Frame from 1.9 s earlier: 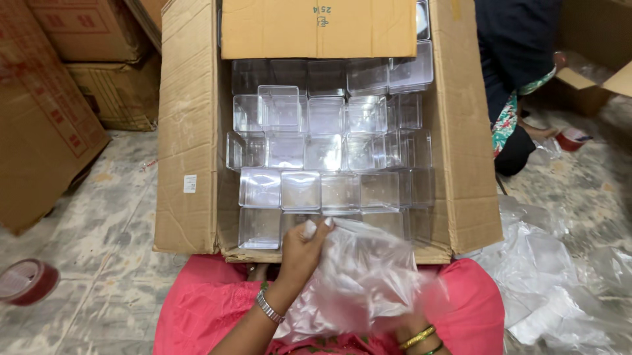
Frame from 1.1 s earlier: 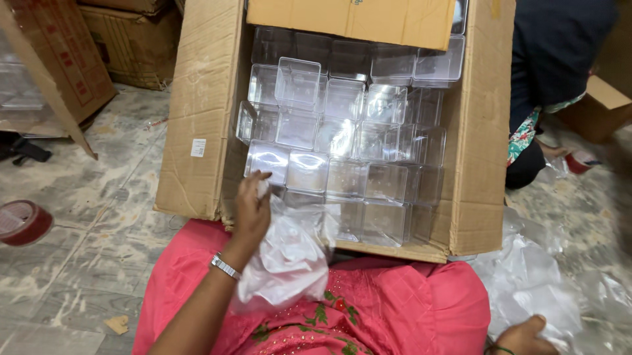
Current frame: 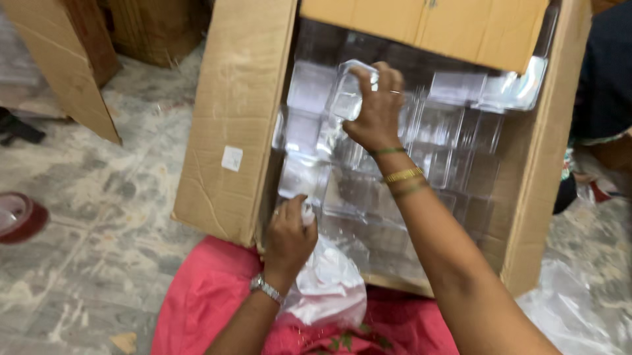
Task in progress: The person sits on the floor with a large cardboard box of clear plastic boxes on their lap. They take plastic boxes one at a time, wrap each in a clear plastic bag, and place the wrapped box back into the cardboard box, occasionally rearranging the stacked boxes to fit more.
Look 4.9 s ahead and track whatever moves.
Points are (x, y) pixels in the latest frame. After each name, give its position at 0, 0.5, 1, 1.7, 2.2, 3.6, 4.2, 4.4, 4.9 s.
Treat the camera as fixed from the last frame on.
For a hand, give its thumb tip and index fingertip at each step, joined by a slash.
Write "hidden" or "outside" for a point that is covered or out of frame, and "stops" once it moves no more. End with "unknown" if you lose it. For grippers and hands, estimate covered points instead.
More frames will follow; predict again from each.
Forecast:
bunch of clear plastic bags: (326, 281) (318, 275) (343, 295) (367, 304) (373, 310) (358, 323) (355, 327) (354, 326) (331, 322)
clear plastic box: (354, 91) (386, 239) hidden hidden hidden (393, 247) stops
left hand: (309, 216)/(303, 195) (301, 198)/(299, 187) (359, 240)/(349, 207) (340, 223)/(347, 198) (347, 230)/(371, 214) (351, 241)/(363, 246) (381, 264)/(383, 253) (382, 257)/(378, 252) (372, 248)/(372, 255)
right hand: (345, 118)/(348, 60) (367, 255)/(387, 224) (372, 246)/(374, 244) (413, 259)/(401, 262) (409, 260)/(404, 261) (389, 276)/(387, 257) (406, 271)/(408, 253) (393, 279)/(392, 264) (448, 255)/(439, 263)

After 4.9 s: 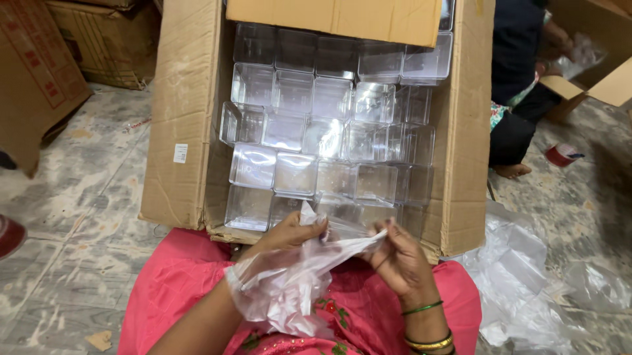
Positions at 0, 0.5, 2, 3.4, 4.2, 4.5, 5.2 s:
bunch of clear plastic bags: (291, 296) (282, 285) (286, 287) (289, 280) (291, 281) (285, 289) (279, 282)
clear plastic box: (341, 217) (341, 217) (452, 255) hidden hidden hidden hidden
clear plastic box: (381, 62) (381, 62) (381, 62) (381, 62) (380, 62) (375, 103) (371, 206)
clear plastic bag: (331, 254) (331, 204) (449, 247) hidden hidden hidden hidden
left hand: (326, 224)/(329, 232) (312, 203)/(309, 199) (324, 217)/(317, 206) (300, 240)/(291, 229) (300, 237)/(292, 227) (300, 236)/(293, 224) (282, 218)/(274, 193)
right hand: (395, 220)/(387, 228) (375, 215)/(383, 199) (482, 261)/(494, 246) (397, 64)/(378, 42) (395, 69)/(387, 38) (392, 121)/(382, 95) (357, 229)/(358, 203)

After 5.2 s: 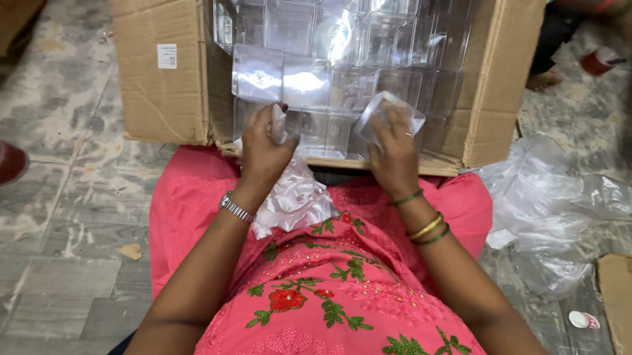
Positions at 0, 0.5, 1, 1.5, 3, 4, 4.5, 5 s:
bunch of clear plastic bags: (294, 197) (324, 191) (324, 191) (324, 196) (308, 209) (326, 201) (328, 202) (322, 208)
clear plastic box: (388, 120) (393, 124) (393, 124) (393, 124) (342, 142) (543, 218) (563, 206) (562, 178)
clear plastic bag: hidden hidden hidden (337, 159) (333, 145) (557, 213) (568, 202) (564, 175)
left hand: (293, 134)/(283, 107) (315, 130)/(324, 98) (315, 138)/(306, 131) (316, 141)/(315, 136) (295, 120)/(302, 124) (334, 145)/(330, 121) (329, 148)/(327, 130) (323, 145)/(321, 148)
right hand: (371, 145)/(373, 117) (341, 150)/(345, 145) (354, 145)/(361, 114) (360, 136)/(353, 148) (367, 116)/(362, 94) (550, 238)/(549, 237) (575, 225)/(571, 219) (507, 238)/(507, 240)

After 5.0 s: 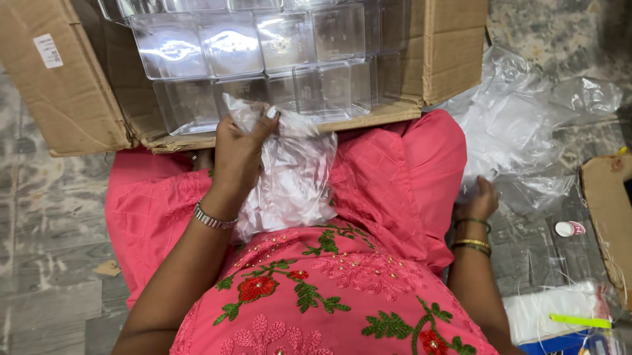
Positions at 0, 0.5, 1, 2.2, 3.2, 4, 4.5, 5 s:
bunch of clear plastic bags: (288, 182) (288, 180) (310, 173) (307, 180) (299, 165) (272, 194) (278, 173) (261, 169)
clear plastic box: hidden hidden hidden hidden (349, 100) (345, 183) (478, 123) hidden
clear plastic bag: hidden hidden hidden (337, 134) (336, 91) (335, 191) (476, 111) hidden
left hand: (272, 115)/(272, 118) (280, 127)/(275, 114) (307, 115)/(301, 108) (304, 103)/(311, 110) (309, 86)/(309, 104) (337, 107)/(323, 125) (362, 187)/(356, 166) (319, 145)/(314, 123)
right hand: (488, 167)/(489, 168) (495, 121)/(537, 141) (332, 128)/(334, 125) (378, 116)/(374, 116) (376, 87)/(363, 66) (359, 138)/(329, 139) (507, 135)/(488, 123) unknown

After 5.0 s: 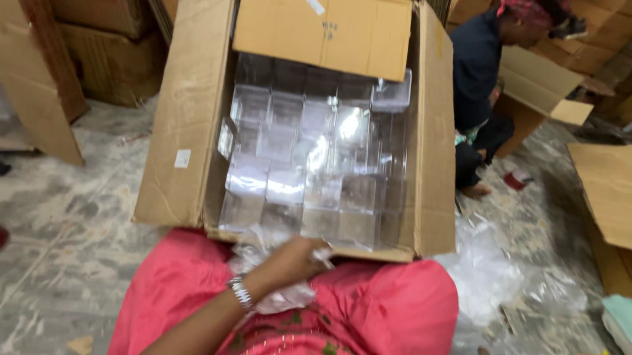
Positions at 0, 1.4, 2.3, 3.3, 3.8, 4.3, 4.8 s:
bunch of clear plastic bags: (272, 276) (225, 213) (234, 214) (219, 213) (214, 220) (214, 216) (218, 213)
large cardboard carton: (314, 128) (312, 98) (317, 110) (320, 122) stops
clear plastic box: hidden (250, 38) (258, 137) (256, 226) stops
clear plastic box: hidden (343, 27) (343, 27) (343, 28) (330, 168) (307, 152) (307, 152)
left hand: (326, 266)/(325, 248) (212, 164)/(196, 150) (222, 156)/(205, 144) (212, 161)/(195, 148) (208, 154)/(193, 141) (203, 158)/(188, 146) (204, 163)/(189, 149)

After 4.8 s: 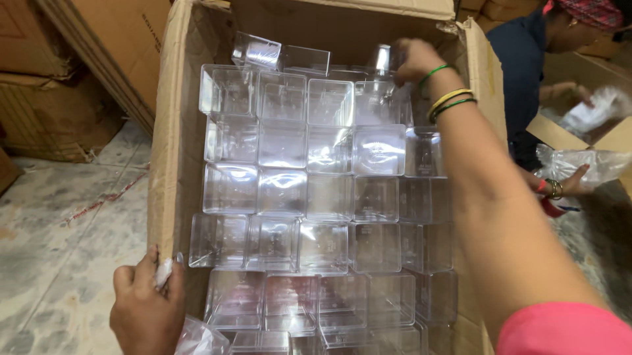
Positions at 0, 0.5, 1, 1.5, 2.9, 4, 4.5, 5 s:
bunch of clear plastic bags: (202, 338) outside outside outside outside outside outside outside
large cardboard carton: (331, 197) (326, 205) (324, 207) (324, 206) (335, 248) (362, 302) stops
clear plastic box: (393, 61) (408, 342) outside outside outside hidden hidden hidden
clear plastic box: (427, 153) (427, 153) (443, 155) (334, 254) (340, 291) (360, 302) (360, 302) hidden
left hand: (177, 265)/(154, 249) (177, 261)/(153, 246) (173, 257)/(150, 244) (175, 253)/(152, 245) (182, 239)/(155, 218) (324, 349)/(314, 325) (330, 354)/(316, 340) (313, 325)/(320, 335)
right hand: (385, 81)/(381, 34) (418, 341)/(385, 300) (388, 191)/(380, 131) (328, 279)/(309, 224) (359, 277)/(355, 255) outside/(360, 337) outside/(370, 347) (376, 340)/(368, 346)

